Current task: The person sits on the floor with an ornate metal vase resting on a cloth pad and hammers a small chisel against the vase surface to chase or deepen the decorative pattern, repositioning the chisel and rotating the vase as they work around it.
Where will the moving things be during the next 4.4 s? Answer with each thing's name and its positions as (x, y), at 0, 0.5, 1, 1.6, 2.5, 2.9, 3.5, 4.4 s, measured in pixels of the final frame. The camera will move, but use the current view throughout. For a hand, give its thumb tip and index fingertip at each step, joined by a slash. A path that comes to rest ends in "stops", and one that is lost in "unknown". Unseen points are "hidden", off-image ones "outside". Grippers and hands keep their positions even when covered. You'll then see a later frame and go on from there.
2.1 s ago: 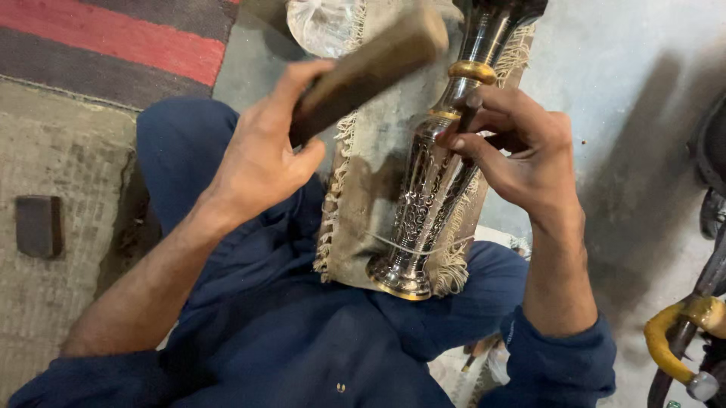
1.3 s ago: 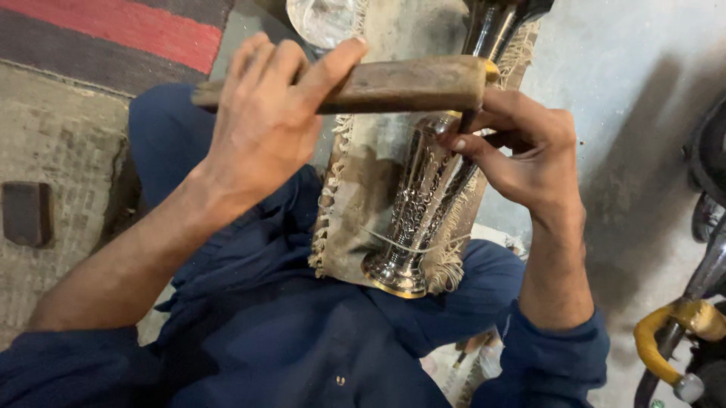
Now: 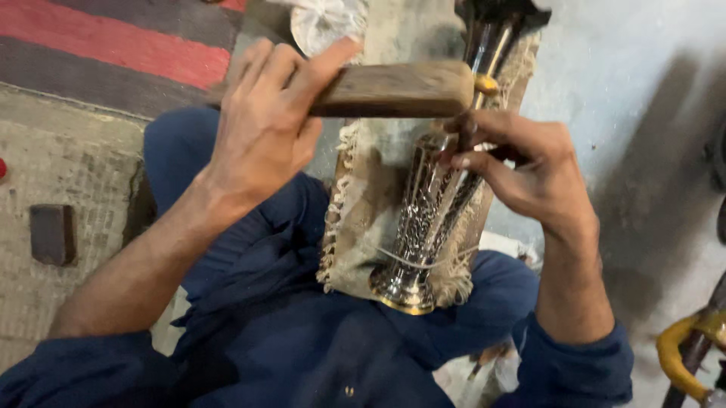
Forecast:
wooden striking stick: (343, 91) (331, 54) (307, 112) (306, 212) (278, 223) (297, 190) (391, 88) (423, 104)
small metal chisel: (465, 136) (465, 125) (497, 124) (590, 127) (520, 195) (501, 170) stops
left hand: (308, 113)/(345, 52) (318, 125)/(309, 43) (281, 135)/(317, 72) (341, 227)/(346, 179) (379, 272)/(394, 259) (295, 222)/(297, 189) (341, 114)/(393, 44) (418, 61)/(472, 36)
right hand: (461, 158)/(453, 127) (465, 148)/(459, 103) (500, 130)/(508, 104) (568, 121)/(579, 113) (494, 194)/(537, 179) (483, 165)/(511, 154) (486, 165)/(524, 167) (479, 163)/(523, 164)

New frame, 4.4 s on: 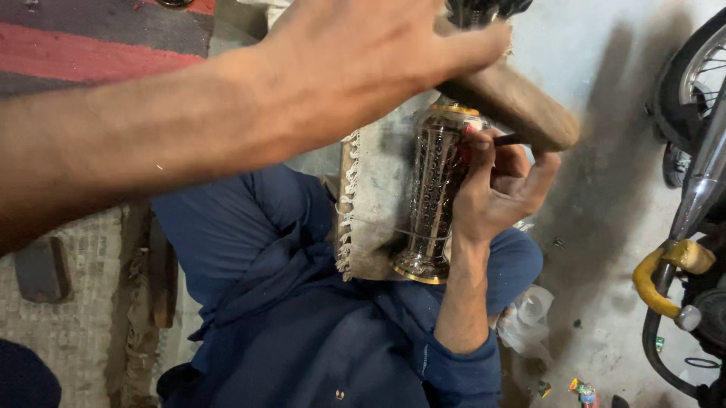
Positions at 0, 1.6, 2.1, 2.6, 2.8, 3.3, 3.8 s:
wooden striking stick: (476, 82) hidden (541, 37) (437, 52) (430, 89) (392, 82) (448, 56)
small metal chisel: (504, 139) (502, 137) (512, 135) (538, 144) (516, 148) (491, 144) (495, 143)
right hand: (486, 135)/(526, 131) (487, 138)/(526, 125) (496, 134)/(531, 125) (524, 140)/(552, 131) (501, 148)/(539, 134) (475, 139)/(512, 134) (476, 140)/(515, 136)

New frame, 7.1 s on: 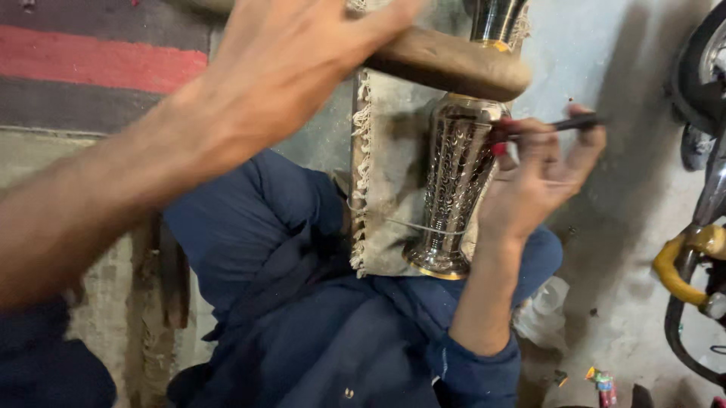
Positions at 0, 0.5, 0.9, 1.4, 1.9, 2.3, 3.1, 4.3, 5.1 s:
wooden striking stick: hidden (321, 202) (317, 207) (317, 207) (336, 142) (406, 91) (541, 34) (502, 29) (520, 7)
small metal chisel: (554, 126) (569, 122) (565, 130) (560, 105) (537, 105) (526, 105) (527, 106) (525, 108) (529, 100)
right hand: (539, 126)/(569, 112) (525, 105)/(555, 107) (561, 128)/(564, 115) (547, 113)/(564, 79) (521, 113)/(544, 77) (514, 116)/(541, 82) (510, 119)/(539, 83) (512, 121)/(535, 81) (513, 114)/(538, 79)

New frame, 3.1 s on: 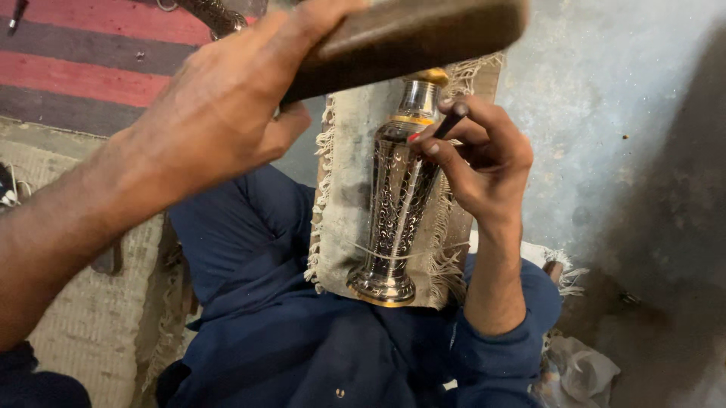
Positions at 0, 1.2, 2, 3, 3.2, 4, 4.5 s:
wooden striking stick: (357, 48) (339, 46) (351, 26) (303, 105) (323, 95) (320, 82) (310, 82)
small metal chisel: (444, 127) (441, 129) (448, 122) (438, 128) (434, 132) (432, 136) (430, 142)
left hand: (296, 89)/(356, 12) (295, 60)/outside (301, 79)/outside (317, 167)/(316, 112) (289, 136)/(300, 75) (284, 90)/(320, 42) (287, 83)/(309, 26)
right hand: (430, 140)/(449, 104) (432, 142)/(443, 101) (435, 136)/(453, 99) (426, 142)/(442, 98) (423, 145)/(441, 106) (422, 147)/(445, 108) (422, 148)/(433, 120)

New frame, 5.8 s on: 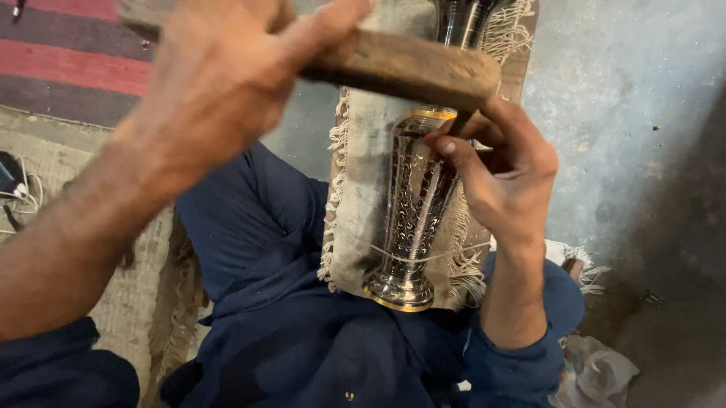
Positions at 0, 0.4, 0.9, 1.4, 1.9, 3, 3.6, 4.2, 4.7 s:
wooden striking stick: (318, 51) (309, 72) (310, 100) (323, 89) (300, 80) (327, 64) (339, 60) (266, 119) (303, 120)
small metal chisel: (457, 125) (500, 115) (447, 135) (451, 133) (447, 137) (448, 138) (457, 130) (442, 139) (432, 142)
left hand: (297, 59)/(326, 6) (286, 121)/(300, 44) (323, 167)/(319, 107) (284, 118)/(307, 52) (283, 117)/(304, 71) (284, 88)/(296, 54) (290, 72)/(307, 27) (312, 177)/(296, 107) (286, 161)/(281, 104)
right hand: (446, 142)/(466, 103) (473, 125)/(490, 90) (435, 146)/(453, 106) (436, 149)/(455, 116) (435, 152)/(459, 112) (439, 152)/(448, 112) (441, 144)/(466, 106) (438, 154)/(448, 120) (426, 158)/(435, 124)

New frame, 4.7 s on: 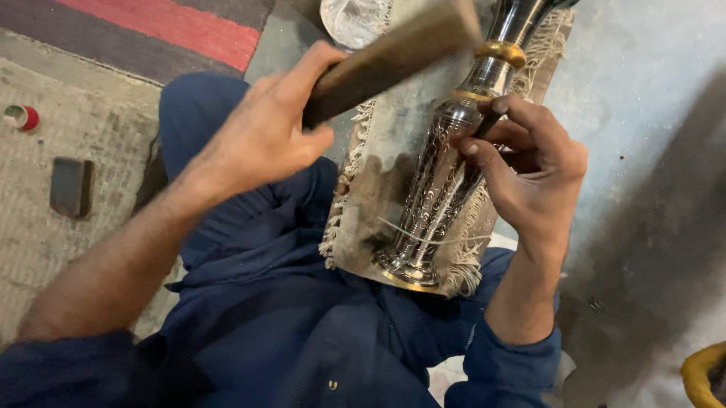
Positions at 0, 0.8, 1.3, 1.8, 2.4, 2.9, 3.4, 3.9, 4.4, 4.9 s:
wooden striking stick: (363, 77) (356, 79) (369, 35) (364, 57) (363, 27) (363, 43) (302, 86) (330, 105) (344, 112) (342, 110)
small metal chisel: (484, 125) (482, 131) (485, 127) (487, 126) (499, 120) (483, 119) (480, 138) (467, 133) (466, 133) (463, 138)
left hand: (330, 119)/(347, 54) (326, 87)/(362, 19) (331, 81)/(370, 26) (328, 75)/(381, 14) (347, 73)/outside (327, 64)/(367, 14) (338, 143)/(321, 78) (328, 152)/(321, 96) (315, 137)/(330, 80) (313, 123)/(338, 81)
right hand: (472, 140)/(493, 107) (469, 142)/(492, 106) (469, 142)/(488, 106) (472, 141)/(489, 108) (478, 132)/(505, 102) (468, 135)/(488, 100) (480, 147)/(490, 116) (457, 149)/(464, 116) (451, 150)/(462, 116) (450, 154)/(459, 112)

